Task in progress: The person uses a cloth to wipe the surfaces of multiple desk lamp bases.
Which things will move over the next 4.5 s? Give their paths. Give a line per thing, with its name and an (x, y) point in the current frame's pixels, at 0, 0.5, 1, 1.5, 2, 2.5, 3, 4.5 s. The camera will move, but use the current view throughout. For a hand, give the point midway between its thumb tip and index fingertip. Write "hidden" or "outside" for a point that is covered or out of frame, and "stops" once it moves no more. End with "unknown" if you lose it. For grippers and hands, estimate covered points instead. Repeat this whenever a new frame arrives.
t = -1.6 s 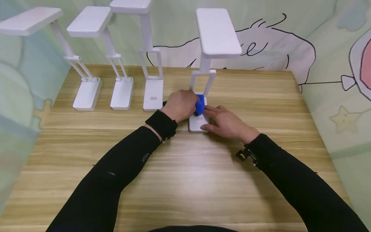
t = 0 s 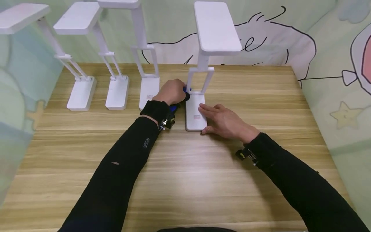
blue and black cloth: (182, 97) (186, 111) (189, 105) (190, 109) (190, 123) (196, 124) (188, 120) (181, 117)
left hand: (189, 96) (186, 107) (193, 105) (195, 111) (193, 124) (198, 121) (194, 109) (175, 94)
right hand: (204, 120) (205, 120) (205, 120) (205, 120) (206, 119) (205, 119) (205, 118) (191, 111)

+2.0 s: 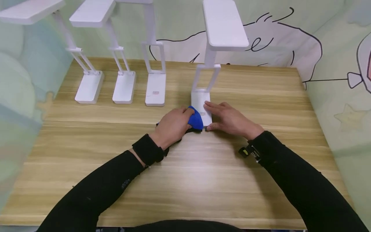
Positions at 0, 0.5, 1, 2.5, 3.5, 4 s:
blue and black cloth: (195, 120) (201, 121) (194, 117) (187, 113) (245, 108) hidden
left hand: (199, 121) (203, 118) (200, 106) (182, 91) (200, 117) unknown
right hand: (210, 117) (210, 116) (210, 116) (198, 107) (253, 105) unknown

